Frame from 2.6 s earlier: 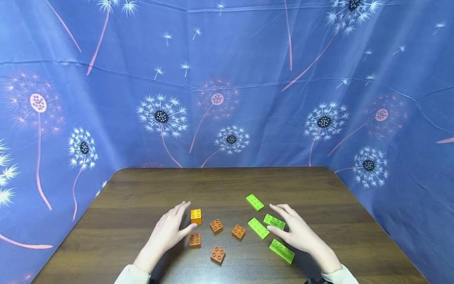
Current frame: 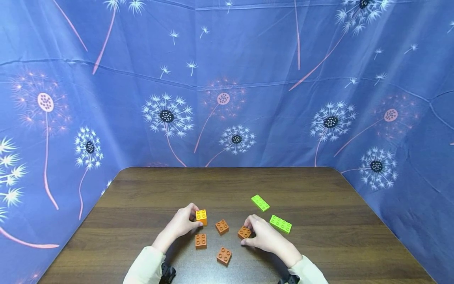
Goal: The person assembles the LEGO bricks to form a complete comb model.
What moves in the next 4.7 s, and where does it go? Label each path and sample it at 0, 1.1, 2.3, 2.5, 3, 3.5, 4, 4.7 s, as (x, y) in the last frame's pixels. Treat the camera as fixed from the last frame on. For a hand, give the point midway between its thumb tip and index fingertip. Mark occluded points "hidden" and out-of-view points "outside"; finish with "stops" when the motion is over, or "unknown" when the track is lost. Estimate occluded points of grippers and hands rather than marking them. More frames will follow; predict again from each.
yellow-orange square brick: (201, 217) (203, 217) (219, 214) (221, 216) (228, 221) stops
brown square brick: (244, 233) (247, 229) (252, 218) (251, 217) (249, 217) (245, 218) (242, 221) (242, 221)
left hand: (203, 222) (206, 221) (223, 216) (226, 218) (235, 223) (239, 225) stops
right hand: (247, 238) (251, 233) (257, 221) (256, 218) (253, 220) (250, 222) (247, 224) (246, 225)

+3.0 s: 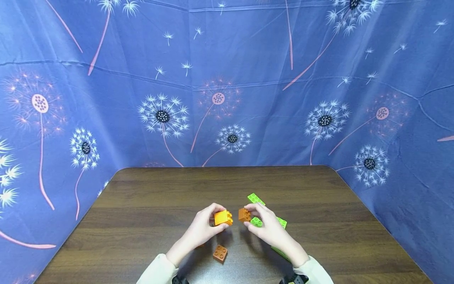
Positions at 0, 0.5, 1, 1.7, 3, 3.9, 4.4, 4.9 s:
brown square brick: (244, 215) (240, 216) (237, 218) stops
right hand: (248, 218) (245, 220) (242, 221) (241, 223) (239, 221) stops

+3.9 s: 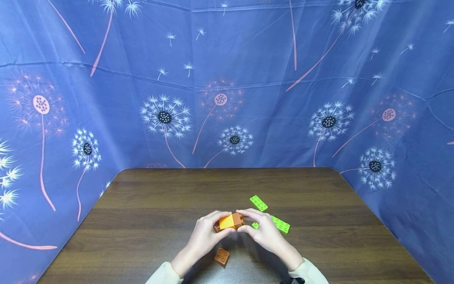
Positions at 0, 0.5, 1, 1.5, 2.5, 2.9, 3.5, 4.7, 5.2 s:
right hand: (241, 222) (240, 223) (242, 221) (245, 222) (240, 222) (243, 219) (255, 218) (266, 226) (267, 228)

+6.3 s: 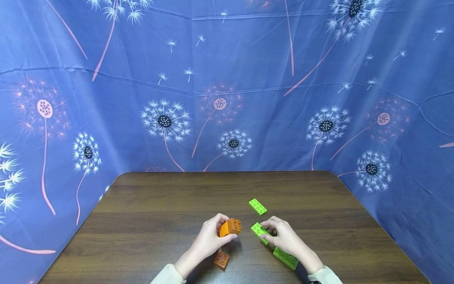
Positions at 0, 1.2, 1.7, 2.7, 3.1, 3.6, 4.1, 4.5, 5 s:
lime green rectangular plate: (261, 233) (259, 231) (259, 232) (263, 223) (261, 222) (258, 223) (253, 224) (250, 225) (247, 225)
right hand: (265, 233) (264, 237) (263, 237) (264, 226) (263, 224) (259, 225) (254, 225) (251, 226) (249, 226)

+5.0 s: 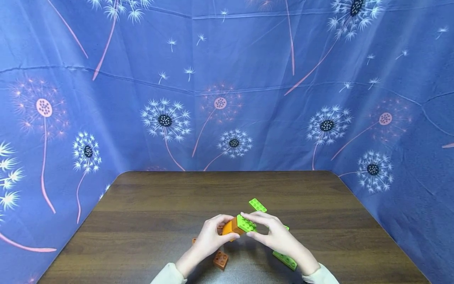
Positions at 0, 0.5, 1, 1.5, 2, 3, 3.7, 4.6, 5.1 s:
yellow-orange square brick: (227, 229) (227, 227) (227, 227) (227, 228) (227, 229) (227, 231) (227, 231) (216, 226) (212, 223)
brown square brick: (236, 226) (236, 223) (237, 224) (237, 224) (236, 225) (236, 226) (236, 227) (223, 222) (218, 219)
lime green rectangular plate: (247, 225) (247, 223) (247, 224) (247, 225) (245, 226) (245, 228) (246, 228) (234, 222) (229, 218)
left hand: (241, 230) (242, 226) (243, 227) (243, 227) (242, 228) (243, 230) (244, 231) (230, 227) (226, 223)
right hand: (249, 226) (248, 221) (248, 222) (247, 224) (246, 224) (246, 227) (247, 226) (243, 231) (241, 237)

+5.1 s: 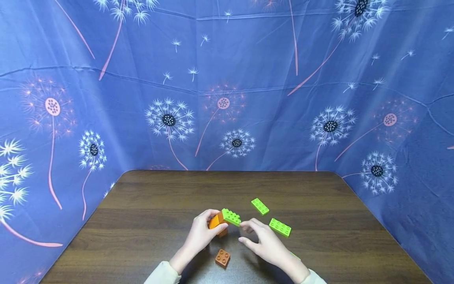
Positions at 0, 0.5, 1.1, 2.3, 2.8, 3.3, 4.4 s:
brown square brick: (223, 258) (223, 258) (223, 258) (224, 257) (229, 255) (233, 248) (240, 227)
right hand: (243, 236) (234, 244) (224, 260) (225, 263) (228, 260) (233, 251) (240, 230)

